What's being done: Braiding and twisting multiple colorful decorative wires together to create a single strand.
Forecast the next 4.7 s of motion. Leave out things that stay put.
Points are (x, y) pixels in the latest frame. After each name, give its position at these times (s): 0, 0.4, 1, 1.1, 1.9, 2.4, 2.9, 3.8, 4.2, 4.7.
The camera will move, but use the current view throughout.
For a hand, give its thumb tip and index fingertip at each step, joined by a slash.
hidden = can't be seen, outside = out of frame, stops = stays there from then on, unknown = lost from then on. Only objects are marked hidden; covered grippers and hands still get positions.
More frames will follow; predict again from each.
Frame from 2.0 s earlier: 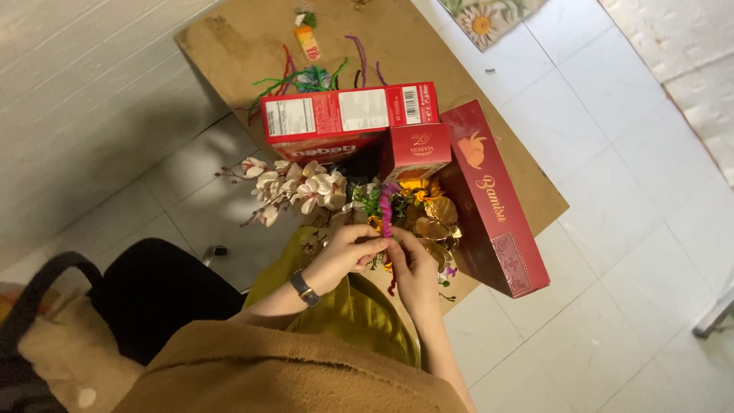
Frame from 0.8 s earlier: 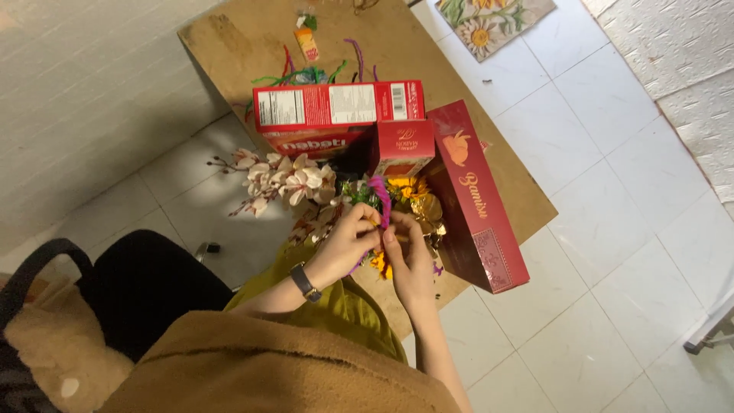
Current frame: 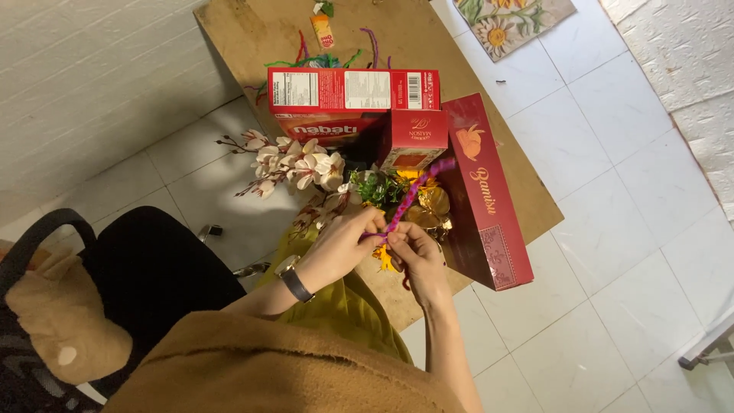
purple and red pipe-cleaner braid: (405, 204) (415, 214) (392, 221) (386, 221) (369, 229) (364, 210) (399, 219) (422, 194) (426, 191) (386, 193)
left hand: (375, 240)/(382, 231) (375, 257)/(376, 257) (380, 244)/(379, 239) (379, 243)/(378, 242) (377, 251)/(376, 254) (378, 229)/(376, 231) (382, 253)/(389, 229) (376, 228)/(374, 227) (379, 201)/(379, 191) (387, 226)/(387, 223)
right hand: (391, 234)/(390, 233) (392, 230)/(391, 232) (376, 251)/(377, 238) (371, 260)/(376, 237) (383, 265)/(389, 252) (370, 271)/(370, 258) (389, 253)/(389, 252) (398, 209)/(393, 211) (397, 204)/(391, 204) (387, 227)/(396, 215)

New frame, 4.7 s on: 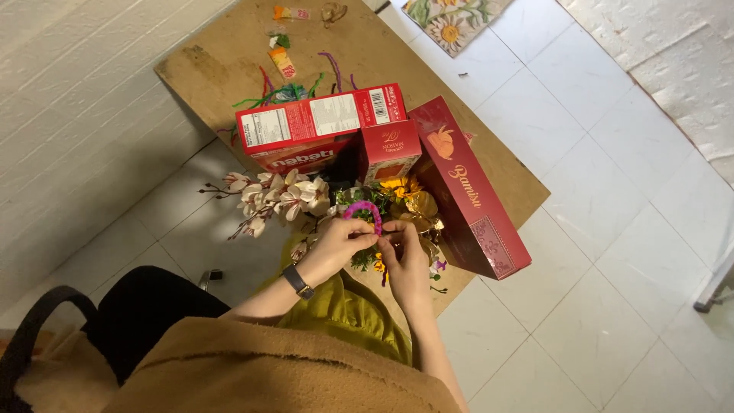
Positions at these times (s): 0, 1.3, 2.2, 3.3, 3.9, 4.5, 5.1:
purple and red pipe-cleaner braid: (372, 209) (422, 219) (409, 199) (393, 250) (394, 212) (386, 181) (346, 222)
left hand: (379, 240)/(379, 237) (384, 264)/(387, 267) (373, 231)/(374, 227) (333, 286)/(333, 289) (344, 236)/(341, 221) (382, 213)/(380, 224) (361, 270)/(361, 279)
right hand: (379, 241)/(385, 228) (414, 222)/(405, 225) (371, 236)/(370, 225) (348, 270)/(346, 268) (354, 234)/(353, 233) (381, 234)/(382, 235) (368, 286)/(369, 290)

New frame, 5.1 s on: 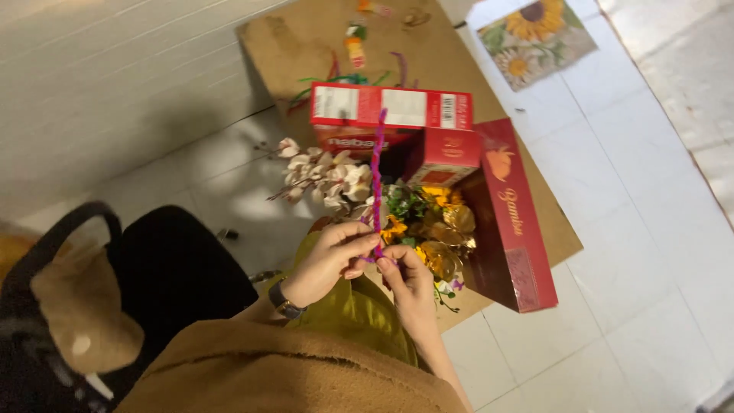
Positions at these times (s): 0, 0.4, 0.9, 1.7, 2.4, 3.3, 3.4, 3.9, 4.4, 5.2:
purple and red pipe-cleaner braid: (376, 193) (337, 202) (369, 152) (442, 146) (440, 177) (464, 209) (461, 205) (448, 182) (418, 144) (368, 133)
left hand: (380, 238)/(377, 248) (352, 253)/(356, 252) (371, 213)/(369, 211) (394, 179)/(404, 177) (405, 226)/(407, 220) (401, 258)/(415, 254) (403, 251)/(418, 240) (396, 215)/(404, 202) (397, 194)/(402, 194) (383, 182)/(390, 176)
right hand: (380, 259)/(379, 263) (361, 255)/(363, 248) (387, 233)/(390, 216) (381, 195)/(388, 202) (414, 235)/(414, 240) (420, 250)/(418, 252) (419, 249)/(416, 249) (396, 224)/(396, 223) (397, 206)/(406, 199) (398, 193)/(390, 184)

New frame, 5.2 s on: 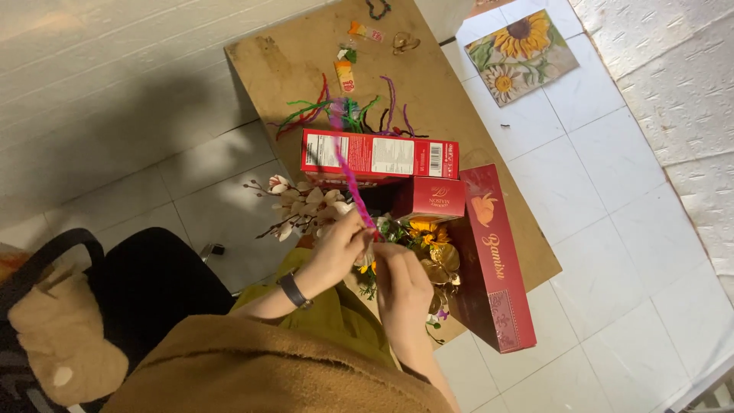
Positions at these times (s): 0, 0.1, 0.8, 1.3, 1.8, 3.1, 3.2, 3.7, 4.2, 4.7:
purple and red pipe-cleaner braid: (353, 189) (341, 173) (387, 168) (430, 197) (447, 234) (370, 193) (366, 191) (370, 189) (350, 198) (416, 261)
left hand: (368, 232)/(375, 225) (370, 225)/(372, 225) (372, 221)/(376, 225) (361, 223)/(371, 223) (378, 275)/(384, 277) (361, 242)/(360, 242) (363, 236)/(363, 240) (374, 246)/(375, 252) (369, 251)/(368, 252) (379, 290)/(388, 284)
right hand: (382, 255)/(374, 247) (372, 260)/(370, 250) (379, 228)/(386, 215) (368, 233)/(366, 233) (396, 270)/(396, 274) (357, 247)/(355, 243) (357, 248)/(357, 240) (369, 260)/(377, 252) (366, 278)/(377, 268) (387, 293)/(398, 276)

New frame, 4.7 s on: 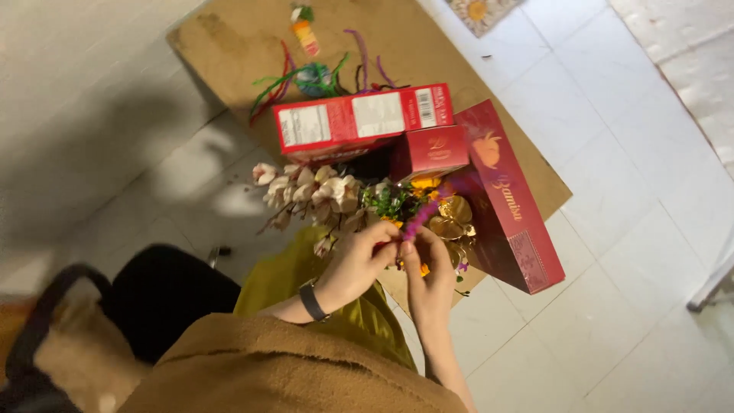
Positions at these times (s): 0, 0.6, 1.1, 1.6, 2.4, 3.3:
purple and red pipe-cleaner braid: (427, 211) (452, 227) (427, 225) (411, 225) (386, 223) (393, 242)
black office chair: (149, 304) (149, 304) (149, 304) (144, 363) (185, 395) hidden
left hand: (396, 248)/(403, 241) (348, 303)/(336, 280) (271, 407)/(240, 400) outside/(258, 411) (298, 383)/(297, 381) (374, 291)/(381, 287)
right hand: (405, 249)/(411, 231) (416, 266)/(417, 264) (403, 260)/(407, 257) (391, 259)/(395, 255) (378, 240)/(385, 237) (377, 285)/(374, 282)

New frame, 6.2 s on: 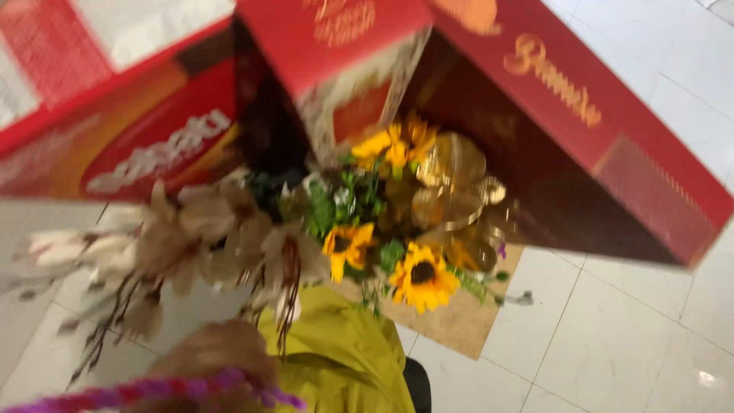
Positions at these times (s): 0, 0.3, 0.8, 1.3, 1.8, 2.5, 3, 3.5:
purple and red pipe-cleaner braid: (143, 392) outside outside (361, 322) (373, 255) (168, 339) (157, 326) (143, 340)
black office chair: (417, 388) outside outside stops
left hand: (250, 394)/(264, 385) outside outside outside/(369, 390) (370, 370)/(392, 350) (283, 401)/(296, 378) outside outside

